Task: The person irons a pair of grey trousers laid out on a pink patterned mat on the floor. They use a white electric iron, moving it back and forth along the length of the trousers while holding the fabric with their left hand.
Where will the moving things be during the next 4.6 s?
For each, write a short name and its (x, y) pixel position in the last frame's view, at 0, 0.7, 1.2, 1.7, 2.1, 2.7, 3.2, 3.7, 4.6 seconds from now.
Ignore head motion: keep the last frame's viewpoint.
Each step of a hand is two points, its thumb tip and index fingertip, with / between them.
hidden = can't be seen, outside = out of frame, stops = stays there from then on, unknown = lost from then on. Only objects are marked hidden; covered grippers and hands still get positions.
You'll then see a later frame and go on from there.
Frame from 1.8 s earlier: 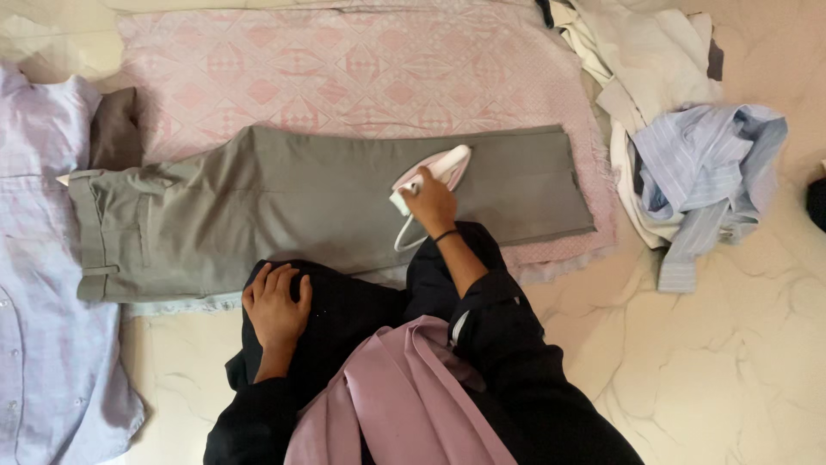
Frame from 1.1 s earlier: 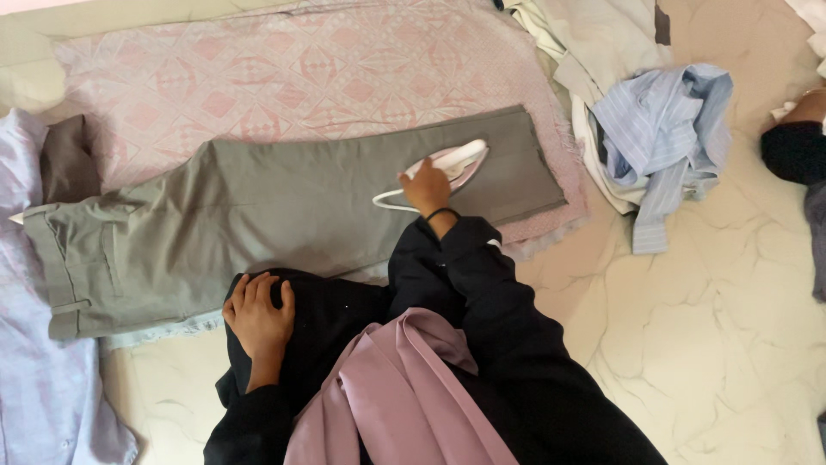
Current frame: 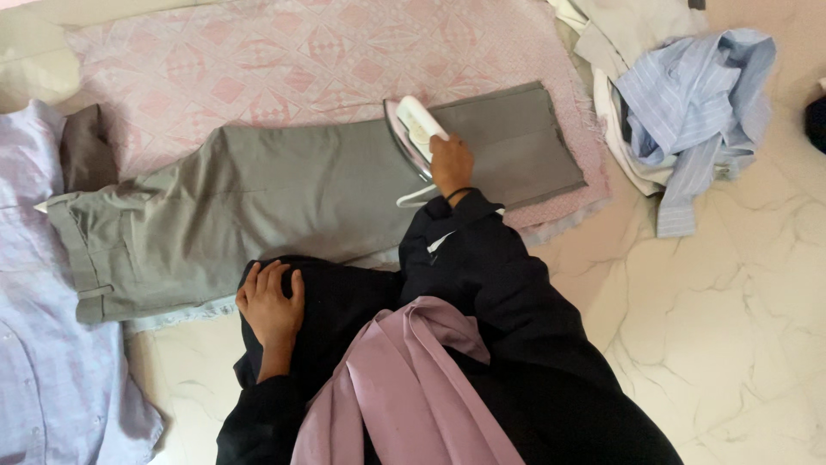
white electric iron: (416, 136) (532, 149) (479, 137) (310, 202) (294, 264) (209, 207) (223, 228) (246, 244) (246, 244)
left hand: (295, 273)/(284, 267) (294, 274)/(282, 267) (292, 273)/(280, 268) (288, 279)/(274, 270) (283, 284)/(269, 275) (280, 286)/(269, 283) (268, 266)/(259, 264) (395, 284)/(380, 282) outside/(467, 437)
right hand: (438, 150)/(435, 149) (533, 173)/(558, 139) (465, 136)/(504, 128) (344, 216)/(351, 174) (363, 239)/(364, 217) (286, 190)/(297, 175) (307, 208)/(315, 178) (294, 193)/(284, 163) (375, 35)/(368, 41)

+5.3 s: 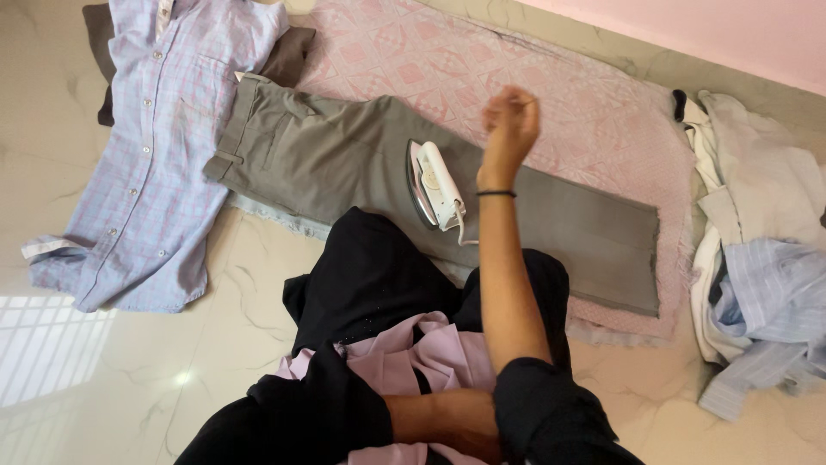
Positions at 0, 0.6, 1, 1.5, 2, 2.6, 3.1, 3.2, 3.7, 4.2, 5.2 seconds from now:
white electric iron: (435, 185) (463, 181) (556, 209) (615, 258) (639, 249) (634, 266) (603, 259) (589, 262) (482, 194) (430, 200) (439, 219)
left hand: (524, 450)/(537, 448) (374, 308)/(373, 260) (382, 325)/(382, 264) (394, 308)/(384, 260) (396, 293)/(387, 258) (397, 291)/(387, 259) (398, 292)/(387, 258) (398, 291)/(387, 257) (393, 291)/(383, 257) stops
right hand: (507, 92)/(506, 93) (492, 214)/(489, 181) (581, 241)/(593, 221) (609, 295)/(640, 293) (630, 282)/(657, 285) (632, 299)/(658, 296) (607, 295)/(628, 284) (606, 296)/(625, 281) (509, 216)/(518, 190) (470, 213)/(463, 189) (427, 216)/(427, 209)

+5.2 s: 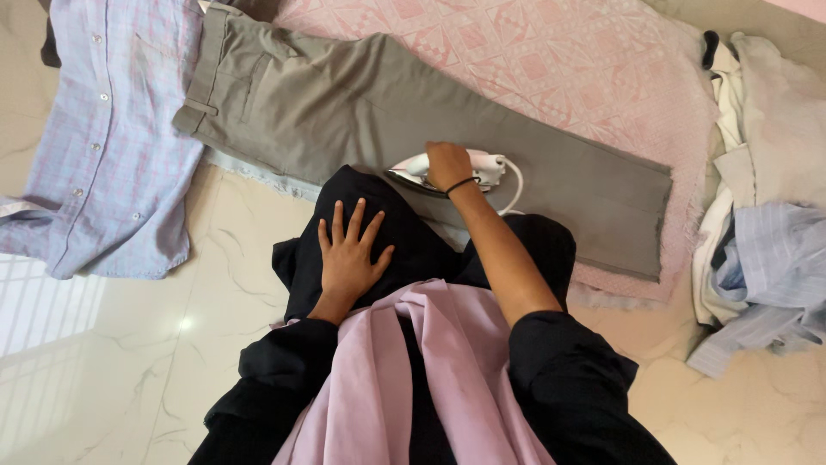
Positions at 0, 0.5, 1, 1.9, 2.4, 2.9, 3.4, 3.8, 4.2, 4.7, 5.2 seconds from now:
white electric iron: (447, 172) (490, 183) (492, 186) (416, 140) (440, 154) (443, 182) (438, 133) (446, 201) (459, 142) (456, 186) (499, 159)
right hand: (431, 167)/(432, 159) (507, 193)/(518, 178) (518, 199)/(518, 178) (429, 131)/(436, 128) (444, 154)/(464, 139) (458, 195)/(470, 162) (446, 157)/(464, 102) (436, 244)/(473, 199) (443, 173)/(485, 136) (432, 218)/(474, 181) (463, 167)/(505, 145)

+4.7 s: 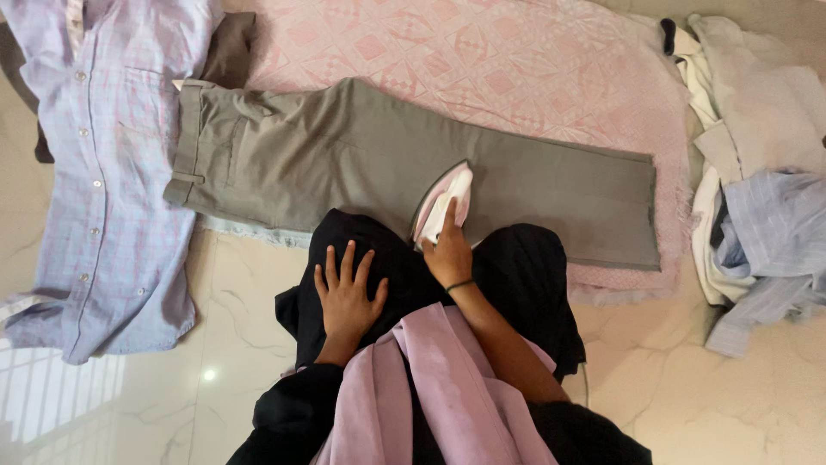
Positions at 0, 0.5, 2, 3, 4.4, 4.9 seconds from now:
white electric iron: (443, 205) (481, 173) (453, 181) (490, 174) (388, 138) (427, 187)
left hand: (383, 280)/(370, 250) (383, 282)/(369, 252) (380, 277)/(367, 247) (381, 276)/(368, 248) (359, 221)/(341, 207) (357, 226)/(338, 204)
right hand: (424, 240)/(460, 199) (448, 186)/(485, 159) (418, 204)/(443, 176) (461, 201)/(483, 169) (407, 167)/(408, 125) (420, 222)/(445, 183)

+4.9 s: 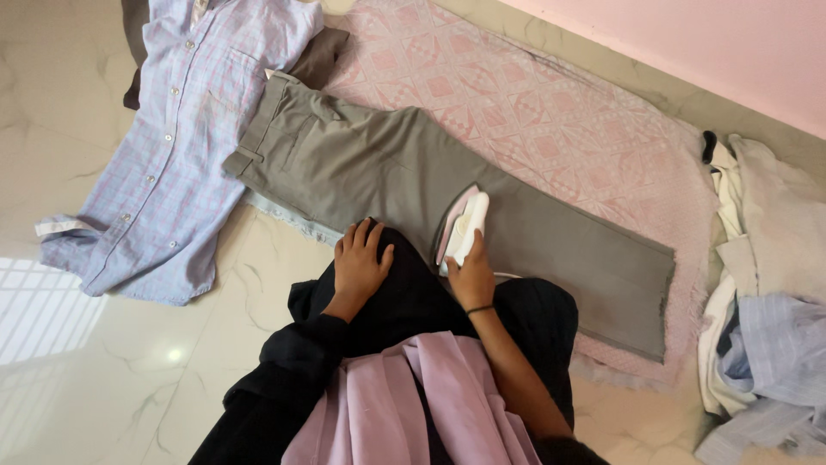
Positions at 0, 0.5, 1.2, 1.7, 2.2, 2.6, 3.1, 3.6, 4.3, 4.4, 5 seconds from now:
white electric iron: (462, 229) (481, 197) (432, 225) (433, 191) (429, 229) (410, 172) (450, 265) (465, 193) (477, 229) (488, 216) (479, 254)
left hand: (391, 247)/(379, 223) (390, 287)/(370, 249) (366, 337)/(370, 263) (362, 317)/(375, 278) (351, 310)/(380, 260) (352, 311)/(379, 244) (346, 303)/(374, 250) (347, 308)/(369, 265) (347, 305)/(373, 254) (348, 301)/(380, 241) (360, 309)/(380, 261)
right hand: (448, 259)/(480, 229) (473, 226)/(506, 196) (451, 253)/(461, 218) (442, 221)/(455, 185) (438, 265)/(455, 230) (421, 201)/(439, 170) (452, 305)/(471, 279) (459, 216)/(489, 179) (472, 247)/(508, 218) (484, 230)/(519, 204) (470, 276)/(511, 250)

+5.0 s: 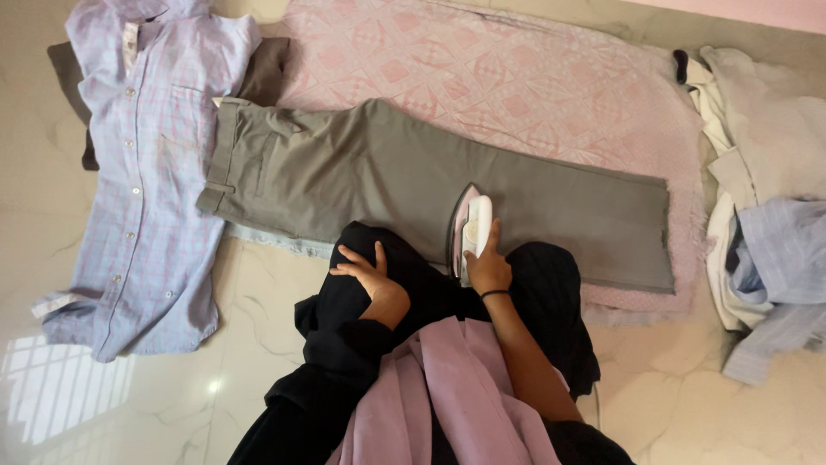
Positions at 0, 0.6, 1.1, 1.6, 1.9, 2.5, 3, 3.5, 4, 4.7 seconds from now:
white electric iron: (471, 232) (492, 199) (493, 211) (588, 204) (626, 217) (478, 180) (448, 223) (447, 167) (435, 220) (440, 226)
left hand: (365, 315)/(374, 264) (386, 308)/(377, 270) (390, 310)/(378, 268) (391, 304)/(379, 272) (391, 304)/(379, 264) (376, 306)/(376, 271) (357, 312)/(373, 266) (360, 311)/(376, 266) stops
right hand: (468, 256)/(502, 222) (484, 217)/(521, 194) (494, 209)/(489, 214) (596, 180)/(582, 184) (638, 193)/(617, 197) (479, 181)/(479, 190) (459, 240)/(466, 236) (450, 185)/(467, 174) (442, 239)/(457, 224) (451, 248)/(463, 235)

